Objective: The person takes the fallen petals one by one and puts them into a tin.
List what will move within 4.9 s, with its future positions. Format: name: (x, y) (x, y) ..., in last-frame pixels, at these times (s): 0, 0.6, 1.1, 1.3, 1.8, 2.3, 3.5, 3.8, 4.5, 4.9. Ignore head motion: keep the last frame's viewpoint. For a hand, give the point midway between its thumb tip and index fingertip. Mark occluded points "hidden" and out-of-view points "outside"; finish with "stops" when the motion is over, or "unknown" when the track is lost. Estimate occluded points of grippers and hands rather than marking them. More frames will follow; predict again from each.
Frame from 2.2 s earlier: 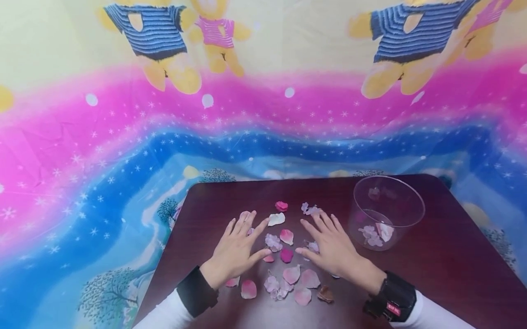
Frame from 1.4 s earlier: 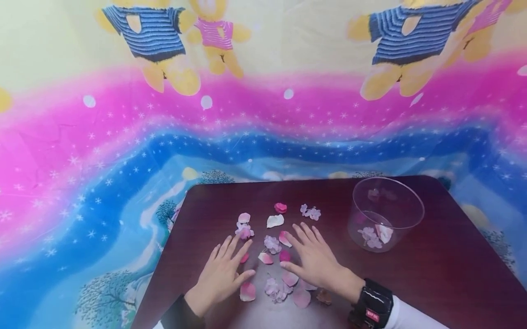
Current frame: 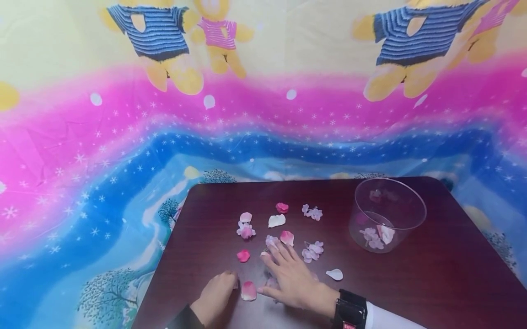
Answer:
pink rose petal: hidden hidden (260, 247) (260, 248) (261, 247) (272, 245) (302, 225) (326, 219) (370, 190) (363, 236)
left hand: (233, 289) (244, 260) (254, 251) (259, 252) (261, 251) (268, 245) (297, 250) (318, 251) unknown
right hand: (260, 273) (254, 257) (257, 249) (259, 251) (261, 249) (273, 245) (306, 228) (329, 219) (375, 192) (373, 203)

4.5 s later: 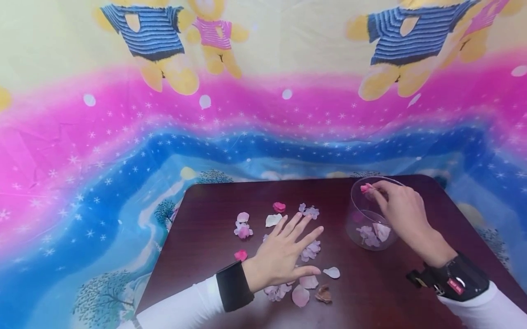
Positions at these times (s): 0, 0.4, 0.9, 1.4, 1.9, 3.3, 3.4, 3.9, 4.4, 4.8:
pink rose petal: (366, 188) (359, 233) stops
right hand: (370, 191) (369, 201) (356, 199) (327, 213) (297, 251) (297, 225) (297, 222) (302, 214) (311, 220) (311, 220)

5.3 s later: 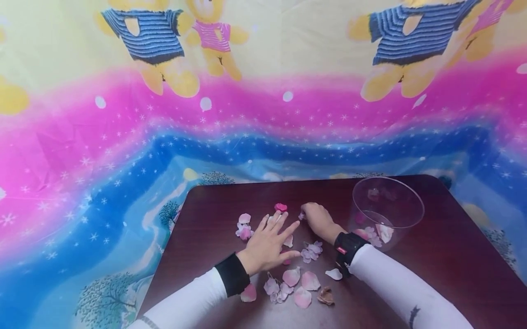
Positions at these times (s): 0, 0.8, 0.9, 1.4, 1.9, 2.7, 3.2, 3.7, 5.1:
small lilac blossom cluster: (302, 216) (294, 218) (294, 218) (310, 204) (343, 197) (373, 196) hidden hidden hidden
left hand: (299, 239) (289, 240) (290, 241) (306, 242) (333, 248) unknown
right hand: (305, 218) (297, 220) (297, 221) (314, 206) (346, 197) (375, 197) (368, 203) (354, 203) (303, 235)

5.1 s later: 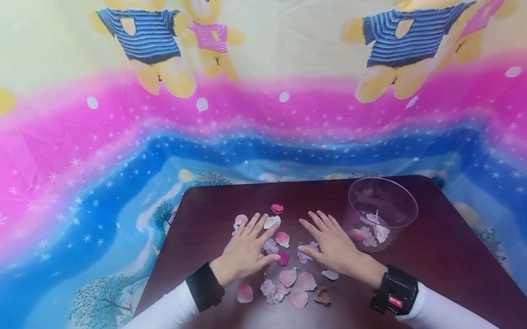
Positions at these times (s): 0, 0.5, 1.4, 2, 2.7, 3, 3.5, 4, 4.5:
pale pink rose petal: (240, 219) (240, 219) (240, 219) (241, 216) (251, 219) (256, 221) (267, 224) stops
left hand: (279, 240) (259, 225) (251, 222) (250, 224) (260, 220) (266, 225) (268, 230) (267, 231) (269, 226)
right hand: (300, 235) (279, 231) (254, 232) (256, 231) (263, 217) (263, 217) (266, 226) (268, 228) (272, 227)

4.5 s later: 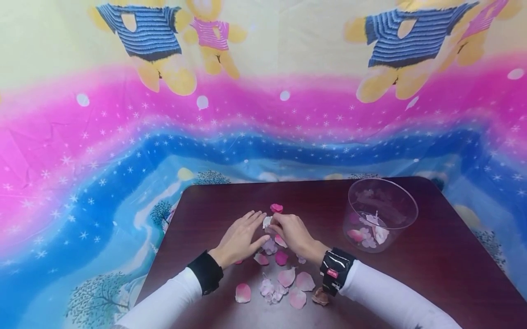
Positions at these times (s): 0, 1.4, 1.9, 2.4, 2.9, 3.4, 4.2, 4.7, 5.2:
pale pink rose petal: (268, 222) (313, 209) (341, 193) (369, 195) hidden hidden hidden hidden hidden
left hand: (268, 227) (296, 231) unknown
right hand: (270, 228) (312, 207) (343, 191) (369, 193) (361, 197) (343, 196) (313, 234) (313, 237) (304, 246)

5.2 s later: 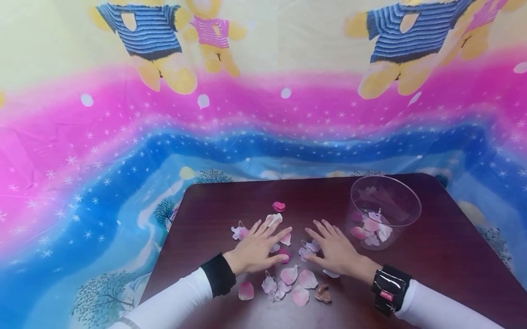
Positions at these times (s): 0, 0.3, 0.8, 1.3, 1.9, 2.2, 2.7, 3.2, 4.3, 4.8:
large lilac blossom cluster: (309, 249) (309, 249) (306, 253) (309, 259) (308, 252) (307, 241) (310, 223) (322, 214) (365, 196) hidden
left hand: (290, 243) (294, 251) (297, 258) unknown
right hand: (306, 244) (303, 251) (307, 251) (313, 256) (311, 247) (312, 238) (315, 220) (327, 210) (371, 192) (372, 201)

